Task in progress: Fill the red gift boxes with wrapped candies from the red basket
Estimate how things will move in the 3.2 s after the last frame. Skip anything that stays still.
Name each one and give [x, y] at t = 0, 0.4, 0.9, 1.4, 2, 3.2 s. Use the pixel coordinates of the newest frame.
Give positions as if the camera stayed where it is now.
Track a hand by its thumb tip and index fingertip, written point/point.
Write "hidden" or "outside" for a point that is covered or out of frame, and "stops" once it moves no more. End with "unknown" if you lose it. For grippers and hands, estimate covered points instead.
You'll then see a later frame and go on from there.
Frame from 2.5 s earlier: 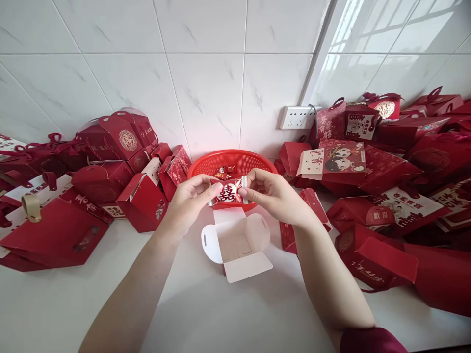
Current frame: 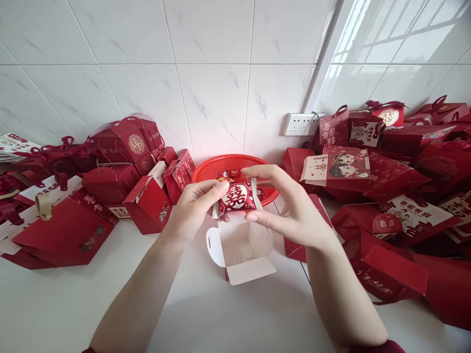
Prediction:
red and white wrapped candy packet: [236, 196] [242, 203] [243, 220] [240, 256] stops
small red wrapped candy: hidden hidden hidden hidden [213, 192] [234, 188]
left hand: [231, 183]/[230, 204] [238, 196]/[244, 206] [230, 198]/[228, 201] [219, 193]/[217, 196] [225, 184]/[219, 180] [241, 195]/[239, 190]
right hand: [243, 213]/[242, 175] [242, 216]/[244, 196] [244, 228]/[241, 220] [241, 233]/[238, 228] [284, 206]/[279, 206] [287, 209]/[281, 207]

